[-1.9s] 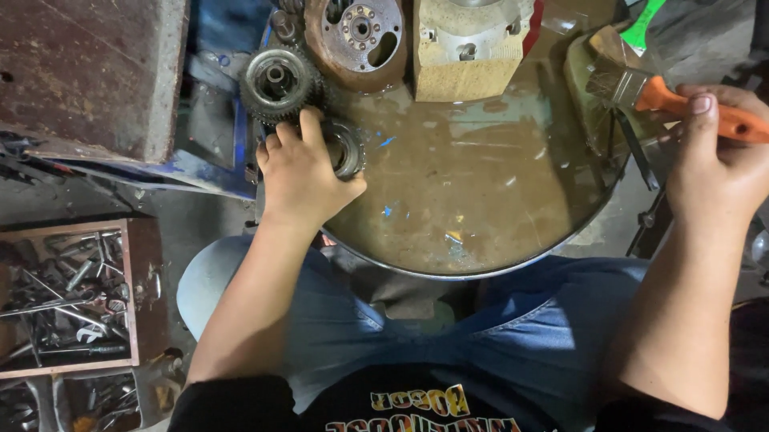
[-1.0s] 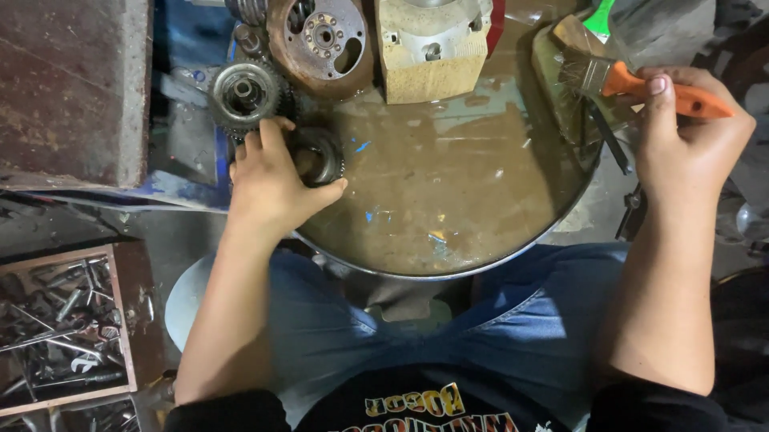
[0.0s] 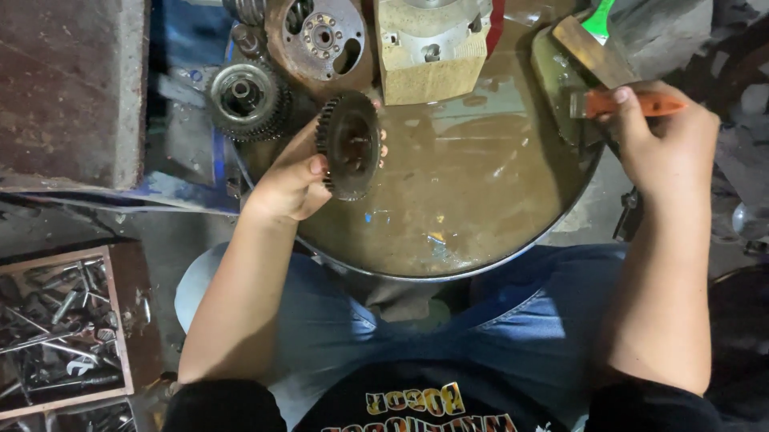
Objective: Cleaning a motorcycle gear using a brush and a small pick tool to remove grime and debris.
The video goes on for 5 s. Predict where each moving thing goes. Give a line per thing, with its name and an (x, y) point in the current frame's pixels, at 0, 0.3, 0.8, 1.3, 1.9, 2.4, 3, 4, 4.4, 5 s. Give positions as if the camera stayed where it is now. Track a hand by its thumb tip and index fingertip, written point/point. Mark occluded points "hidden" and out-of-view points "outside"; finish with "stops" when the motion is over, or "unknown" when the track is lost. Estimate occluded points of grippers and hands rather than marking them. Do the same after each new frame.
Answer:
dark metal ring gear: (348, 145) (379, 131) (404, 149) (410, 157) (418, 174) (422, 181) (393, 142) (420, 163) stops
orange-handled paintbrush: (613, 103) (636, 98) (628, 109) (624, 103) (552, 154) (528, 163) (496, 196) (619, 109) (650, 102) (546, 158)
left hand: (325, 167)/(372, 108) (382, 177)/(380, 100) (419, 196)/(401, 102) (426, 202)/(411, 109) (408, 214)/(427, 131) (417, 231)/(432, 136) (400, 186)/(405, 107) (429, 196)/(430, 122) (427, 195)/(427, 123) (430, 191)/(418, 111)
right hand: (627, 99)/(626, 95) (657, 93)/(652, 94) (653, 99)/(642, 101) (644, 98)/(635, 96) (617, 154)/(581, 144) (571, 161)/(539, 159) (520, 182)/(501, 189) (625, 107)/(629, 103) (673, 91)/(662, 95) (582, 150)/(564, 152)

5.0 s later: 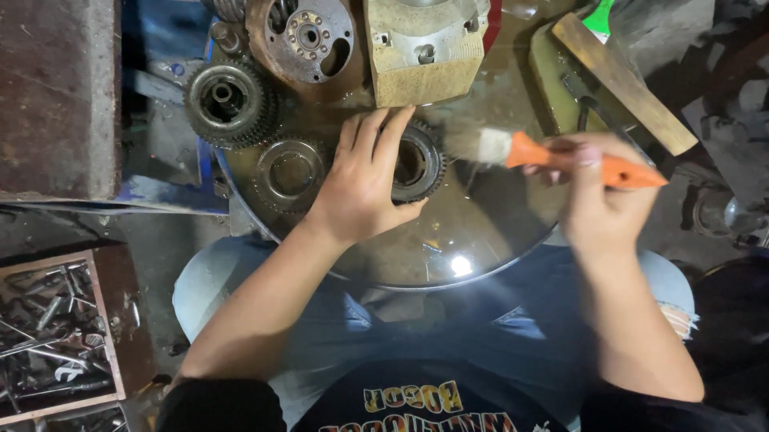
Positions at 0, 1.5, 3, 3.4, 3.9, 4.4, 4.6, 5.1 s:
dark metal ring gear: (412, 161) (422, 179) (370, 137) (370, 142) (387, 166) (402, 178) stops
orange-handled paintbrush: (543, 156) (510, 176) (567, 123) (571, 129) stops
wooden-handled brush: (624, 84) (624, 84) (624, 84) (624, 84) (624, 84) (624, 84) (624, 84) (602, 75)
left hand: (423, 191)/(410, 109) (426, 208)/(436, 123) (381, 139)/(376, 95) (348, 120)/(377, 93) (414, 201)/(405, 113) (431, 224)/(426, 139) (431, 222)/(425, 137) (428, 219)/(421, 134)
right hand: (580, 148)/(562, 149) (546, 166)/(528, 180) (577, 162)/(582, 123) (595, 132)/(608, 138) (583, 128)/(604, 132) (584, 132)/(607, 132) (589, 140)/(606, 132) (601, 153)/(612, 148)

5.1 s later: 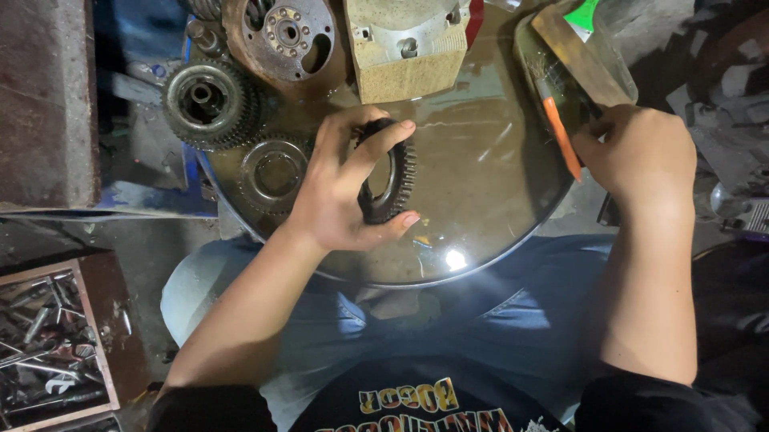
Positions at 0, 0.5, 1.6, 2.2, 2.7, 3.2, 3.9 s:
dark metal ring gear: (387, 170) (390, 170) (388, 170) (369, 152) (357, 141) (347, 132) (365, 144)
small black wire brush: hidden hidden (635, 87) (619, 100) (596, 126) (604, 123) (502, 133)
wooden-handled brush: (589, 65) (594, 63) (607, 75) stops
left hand: (417, 214)/(406, 128) (418, 213)/(409, 128) (415, 211)/(407, 126) (388, 180)/(382, 103) (349, 144)/(369, 90) (371, 159)/(363, 83) (354, 137)/(376, 85)
right hand: (589, 144)/(600, 138) (577, 152)/(599, 117) (701, 54)/(656, 81) (649, 89)/(651, 98) (598, 141)/(601, 124) (631, 129)/(625, 125) (516, 149)/(521, 138)

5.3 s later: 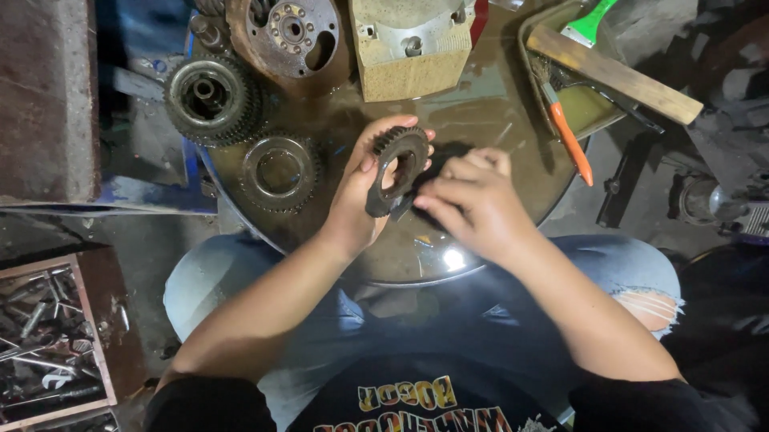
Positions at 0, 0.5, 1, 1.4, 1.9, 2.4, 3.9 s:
dark metal ring gear: (398, 169) (393, 168) (397, 171) (403, 174) (422, 177) stops
small black wire brush: (417, 199) (413, 201) (421, 192) (411, 206) (472, 154) (465, 164) (457, 168)
left hand: (380, 148)/(411, 121) (364, 157)/(405, 118) (376, 166)/(413, 122) (384, 165)/(421, 125) (414, 171)/(442, 142) (416, 170)/(445, 145) (405, 159)/(448, 138)
right hand: (417, 202)/(425, 201) (412, 205)/(417, 207) (420, 197)/(424, 198) (413, 212)/(420, 211) (471, 158)/(483, 154) (462, 164)/(483, 163) (452, 174)/(457, 172)

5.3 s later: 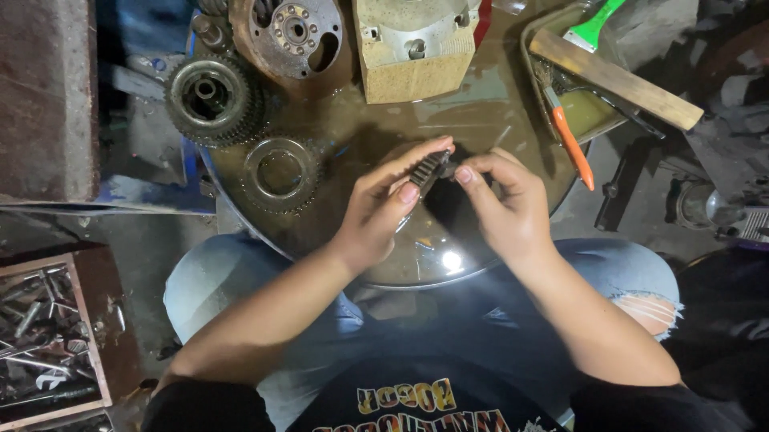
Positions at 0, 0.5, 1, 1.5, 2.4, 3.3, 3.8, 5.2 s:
dark metal ring gear: (421, 184) (422, 183) (429, 188) (429, 191) (433, 199) (432, 201) (432, 203) (428, 198)
small black wire brush: (460, 169) (463, 164) (428, 215) (451, 198) (467, 189) (457, 207) (447, 218) (466, 186)
left hand: (417, 186)/(445, 146) (412, 178)/(445, 142) (429, 179)/(456, 149) (432, 180)/(461, 157) (426, 174)/(462, 169) (440, 183)/(464, 165) (439, 180)/(466, 167) (436, 173)/(466, 159)
right hand: (462, 171)/(458, 175) (465, 167)/(464, 171) (423, 220)/(428, 217) (447, 203)/(454, 199) (458, 198)/(471, 190) (443, 214)/(456, 208) (430, 224)/(440, 221) (451, 199)/(470, 195)

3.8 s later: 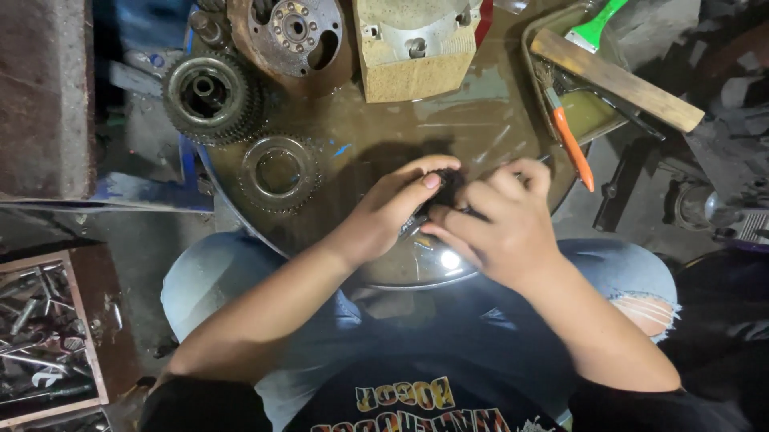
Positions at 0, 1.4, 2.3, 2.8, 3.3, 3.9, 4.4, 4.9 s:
small black wire brush: (445, 216) (463, 184) (456, 189) (431, 211) (436, 208) (471, 164) (477, 158) (432, 208)
left hand: (436, 177)/(463, 164) (433, 170)/(463, 156) (429, 172)/(462, 148) (432, 175)/(466, 150) (420, 165)/(462, 147) (417, 161)/(460, 138) (428, 188)/(453, 142) (418, 165)/(459, 142)
right hand: (427, 222)/(437, 219) (448, 196)/(467, 193) (446, 197)/(453, 197) (424, 218)/(433, 213) (432, 213)/(440, 206) (463, 176)/(472, 171) (474, 165)/(477, 168) (427, 213)/(435, 214)

